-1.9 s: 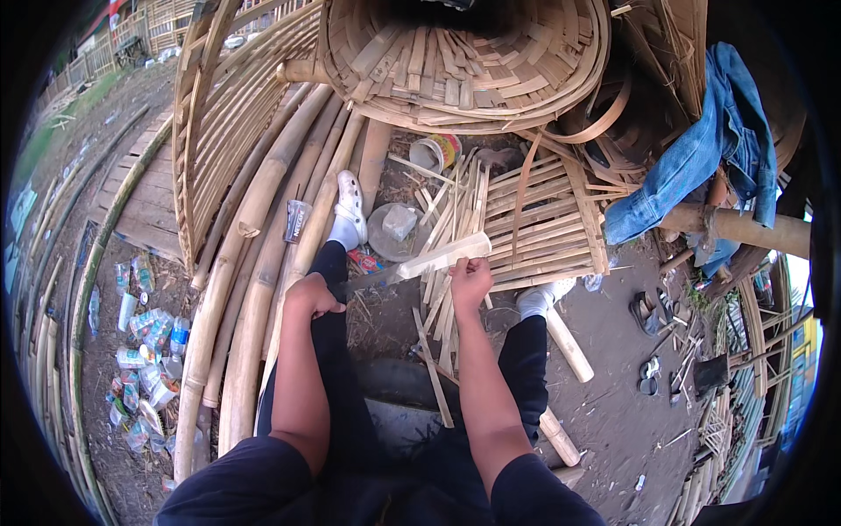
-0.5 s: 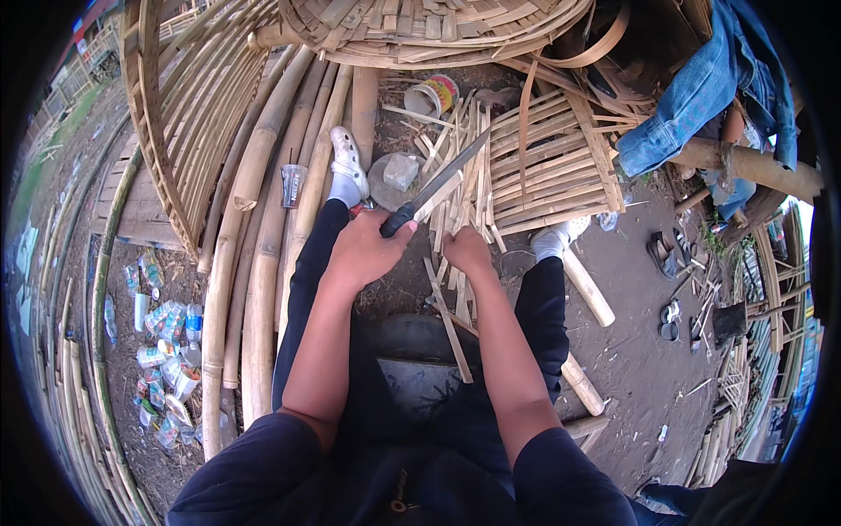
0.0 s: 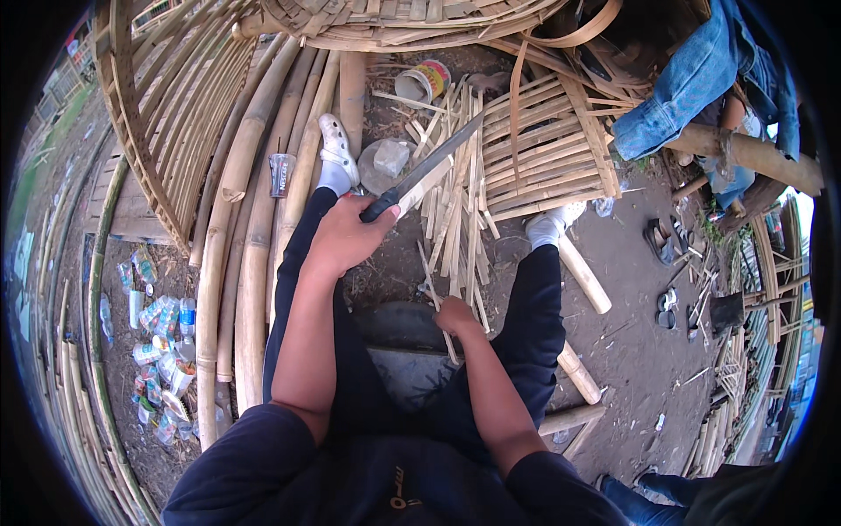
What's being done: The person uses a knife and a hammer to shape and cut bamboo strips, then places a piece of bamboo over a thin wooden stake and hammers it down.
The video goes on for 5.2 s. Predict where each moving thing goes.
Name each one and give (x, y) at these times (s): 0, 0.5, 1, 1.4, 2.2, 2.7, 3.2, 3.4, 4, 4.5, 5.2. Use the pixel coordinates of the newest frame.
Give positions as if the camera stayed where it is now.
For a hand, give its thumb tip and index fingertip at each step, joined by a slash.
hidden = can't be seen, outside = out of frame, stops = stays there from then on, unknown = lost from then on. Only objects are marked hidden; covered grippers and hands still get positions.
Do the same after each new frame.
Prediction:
long knife with black handle: (423, 168) (406, 157) (412, 159) (424, 166) (425, 167) (410, 158) (413, 160) (418, 165) (442, 165) (426, 169) (437, 177)
hammer with wooden handle: (434, 295) (434, 295) (434, 295) (434, 295) (456, 287) (457, 239) (468, 144) (478, 133) (496, 143) (481, 141) (511, 147)
wide bamboo slat: (426, 185) (406, 180) (414, 180) (430, 182) (436, 177) (415, 178) (418, 177) (422, 182) (435, 191) (423, 197) (434, 198)
thin bamboo strip: (438, 302) (491, 229) hidden hidden hidden hidden hidden hidden hidden hidden hidden
left hand: (395, 213)/(380, 223) (381, 204)/(365, 215) (382, 209)/(368, 217) (386, 214)/(371, 225) (388, 212)/(376, 225) (379, 206)/(366, 218) (385, 205)/(373, 216) (393, 207)/(380, 214) (412, 213)/(399, 217) (401, 217)/(388, 218) (395, 228)/(370, 224)
right hand: (440, 317)/(445, 316) (496, 227)/(502, 245) (465, 281)/(474, 289) (457, 323)/(465, 315) (464, 327)/(466, 320) (461, 279)/(470, 283) (430, 174)/(446, 178) (440, 159)/(457, 166) (466, 164)/(474, 177) (451, 169)/(462, 178) (500, 182)/(497, 200)

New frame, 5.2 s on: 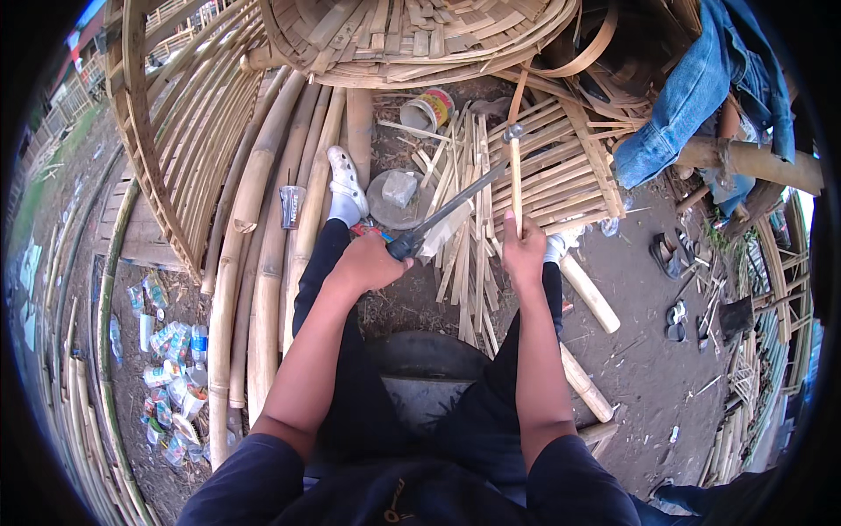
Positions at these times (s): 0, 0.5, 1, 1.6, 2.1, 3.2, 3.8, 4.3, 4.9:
long knife with black handle: (447, 209) (431, 197) (414, 183) (429, 186) (419, 198) (412, 217) (412, 229) (425, 247) (428, 254)
hammer with wooden handle: (516, 184) (498, 201) (483, 189) (540, 130) (551, 110) (484, 233) (472, 251) (469, 254) (472, 264)
wide bamboo slat: (444, 230) (447, 221) (435, 212) (441, 211) (429, 221) (424, 225) (422, 228) (446, 229) (451, 231)
left hand: (407, 260)/(383, 256) (377, 235)/(363, 244) (363, 229)/(350, 246) (378, 242)/(356, 252) (366, 253)/(357, 261) (363, 263)/(351, 272) (358, 274)/(349, 279) (381, 273)/(374, 264) (390, 280)/(382, 272)
right hand: (507, 212)/(505, 230) (509, 232)/(514, 241) (500, 222)/(506, 230) (523, 190)/(529, 206) (550, 179)/(555, 200) (494, 257)/(502, 268) (482, 269)/(490, 281) (477, 272)/(483, 282) (478, 277)/(482, 286)

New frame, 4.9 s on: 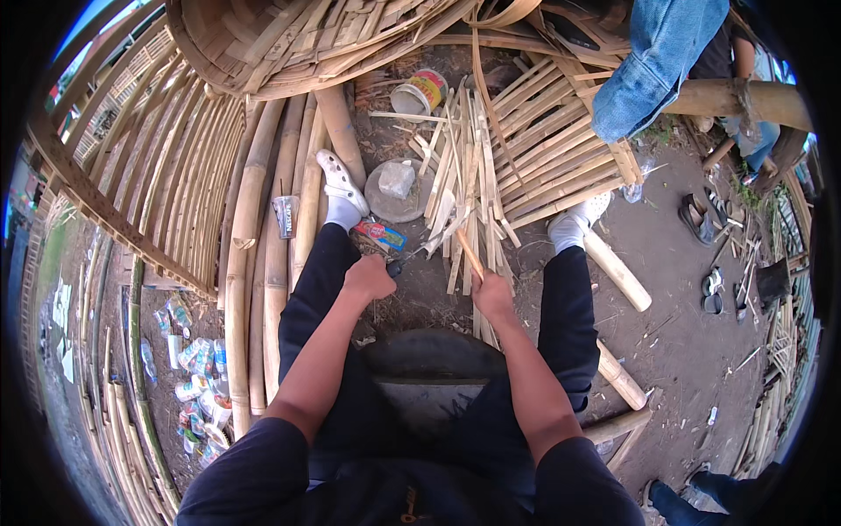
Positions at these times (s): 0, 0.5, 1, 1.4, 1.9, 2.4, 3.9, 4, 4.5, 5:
long knife with black handle: (420, 249) (418, 245) (405, 237) (404, 243) (412, 245) (411, 246) (416, 252) (415, 251) stops
hammer with wooden handle: (469, 252) (479, 227) (502, 201) (472, 198) (464, 221) (460, 245) (501, 182) (500, 222) (465, 222) (446, 240)
wide bamboo slat: (442, 220) (438, 211) (406, 200) (402, 209) (414, 208) (407, 206) (411, 206) (409, 204) (410, 198) (401, 204)
left hand: (383, 281)/(376, 273) (386, 283)/(377, 277) (377, 280)/(370, 282) (370, 285)/(365, 288) (380, 287)/(373, 284) (381, 287)/(374, 286) (394, 290)/(386, 289) (394, 290)/(386, 290) (384, 284)/(376, 282) (389, 291)/(380, 294)
right hand: (476, 267)/(483, 275) (476, 259)/(481, 271) (475, 234)/(480, 245) (474, 232)/(478, 246) (470, 252)/(473, 261) (468, 271)/(472, 283) (480, 221)/(478, 232) (467, 244)/(469, 255) (469, 245)/(474, 268) (456, 261)/(463, 284)

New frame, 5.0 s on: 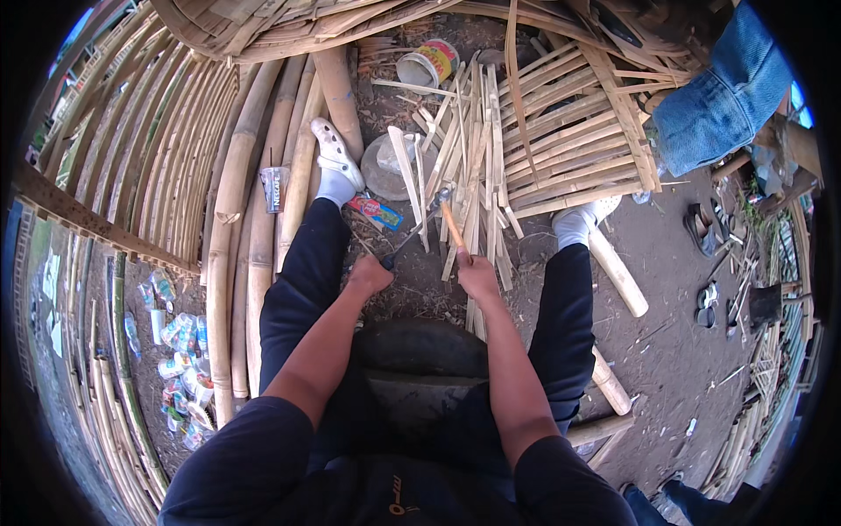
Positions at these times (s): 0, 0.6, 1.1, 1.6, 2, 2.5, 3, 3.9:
long knife with black handle: (411, 234) (421, 234) (420, 236) (415, 237) (420, 240) (426, 247) (411, 264) (413, 273)
hammer with wooden handle: (452, 225) (492, 212) (496, 177) (462, 227) (527, 202) (490, 178) (473, 205) (473, 242)
wide bamboo slat: (407, 180) (413, 168) (406, 170) (388, 176) (406, 169) (417, 178) (385, 207) (472, 201)
left hand: (386, 272)/(376, 273) (393, 270)/(384, 271) (392, 273)/(382, 271) (389, 275)/(380, 273) (396, 280)/(388, 277) (402, 283)/(393, 280) (399, 290)/(391, 283) (389, 295)/(378, 286)
right hand: (461, 248)/(466, 273) (479, 247)/(481, 263) (503, 216)/(506, 241) (467, 250)/(470, 268) (494, 228)/(486, 245) (487, 215)/(488, 240) (479, 233)/(480, 255) (470, 255)/(471, 278)

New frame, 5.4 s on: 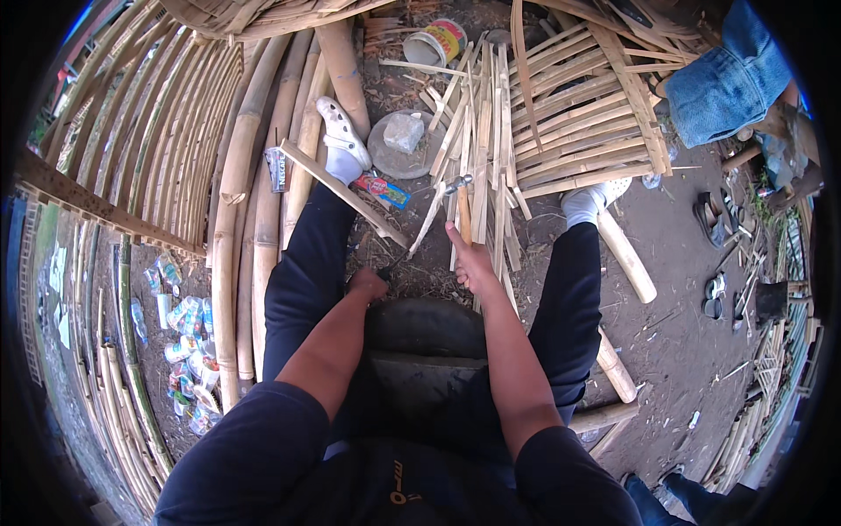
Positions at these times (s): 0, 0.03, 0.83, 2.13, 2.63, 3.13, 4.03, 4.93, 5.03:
long knife with black handle: (399, 262) (400, 261) (388, 261) (408, 243) (402, 242) (408, 241) (368, 195) stops
hammer with wooden handle: (464, 216) (461, 218) (459, 264) (478, 294) stops
wide bamboo slat: (344, 193) (339, 199) (302, 257) (302, 257) (302, 257) (302, 257) (390, 261) (414, 240) (419, 244)
split-off bamboo strip: (428, 218) (422, 214) (365, 203) (467, 191) (535, 248) (559, 251) (572, 241) (583, 231) (591, 234)
left hand: (380, 287)/(372, 282) (381, 287)/(373, 281) (393, 278)/(385, 286) (404, 273)/(397, 276) (394, 273)/(389, 275) (394, 275)/(391, 275) (396, 226)/(396, 219) (403, 226)/(404, 214) (404, 226)/(405, 214)
right hand: (448, 226)/(464, 253) (446, 227)/(462, 254) (458, 282)/(471, 275) (458, 216)/(473, 228) (518, 243)/(521, 257) (549, 239)/(545, 259) (548, 238)/(543, 251) (557, 229)/(554, 242) (568, 230)/(563, 245)

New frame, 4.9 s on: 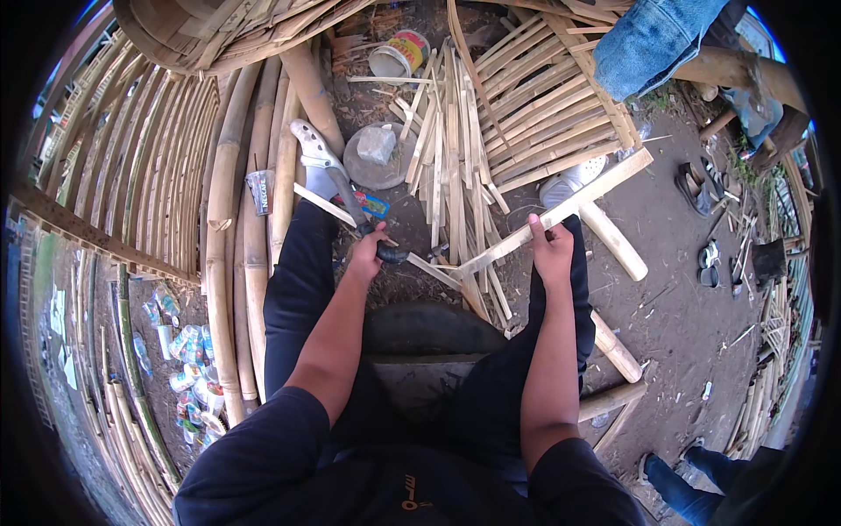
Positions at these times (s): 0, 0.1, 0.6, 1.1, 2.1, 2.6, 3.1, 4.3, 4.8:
long knife with black handle: (352, 206) (354, 205) (375, 188) (309, 169) (286, 151) (312, 164) (339, 161) (409, 223) (439, 247)
wide bamboo slat: (376, 235) (377, 235) (376, 219) (358, 211) (318, 207) (346, 218) (359, 218) (443, 91) (443, 91)
split-off bamboo strip: (557, 214) (565, 216) (579, 218) (578, 229) (669, 279) (656, 222) hidden hidden hidden
left hand: (385, 235)/(385, 223) (386, 234)/(386, 223) (394, 231)/(395, 218) (358, 202)/(352, 197) (326, 203)/(319, 195) (352, 216)/(348, 205) (364, 218)/(361, 210) (423, 223)/(422, 230) (422, 237)/(414, 247)
right hand: (532, 217)/(530, 230) (543, 216)/(540, 231) (562, 215)/(557, 228) (606, 218)/(591, 227) (686, 278)/(671, 277) (631, 177)/(606, 180) (422, 260)/(420, 274) (438, 263)/(429, 279) (427, 269)/(432, 281)

